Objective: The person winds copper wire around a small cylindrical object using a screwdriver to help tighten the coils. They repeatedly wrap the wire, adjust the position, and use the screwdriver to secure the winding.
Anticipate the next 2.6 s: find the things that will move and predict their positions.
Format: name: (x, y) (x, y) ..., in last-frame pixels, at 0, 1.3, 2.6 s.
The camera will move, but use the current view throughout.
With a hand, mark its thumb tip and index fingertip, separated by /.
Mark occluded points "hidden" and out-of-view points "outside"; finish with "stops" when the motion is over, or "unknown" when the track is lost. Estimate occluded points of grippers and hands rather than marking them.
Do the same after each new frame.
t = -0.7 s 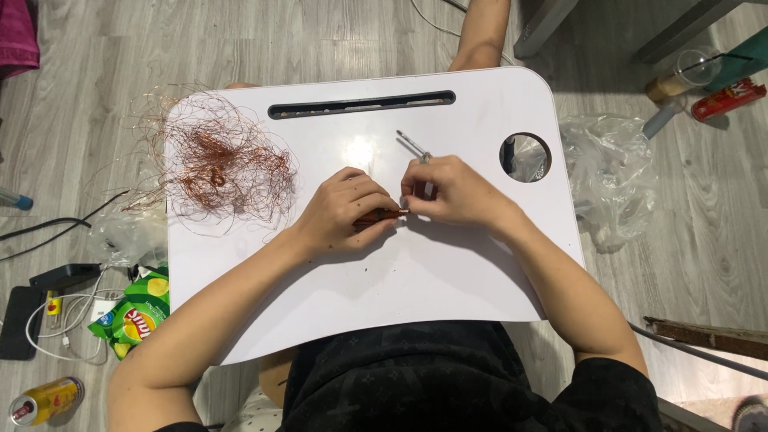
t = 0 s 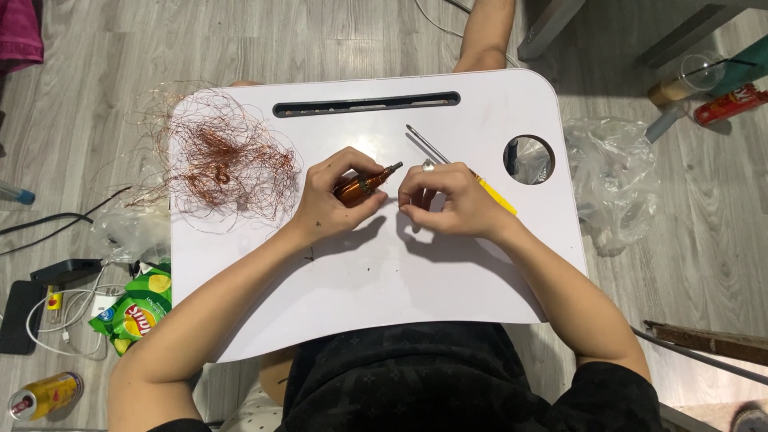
small copper-wound motor rotor: (364, 186) (378, 216) (369, 206)
left hand: (388, 191)/(381, 170) (400, 217)/(397, 215) (392, 209)/(388, 208)

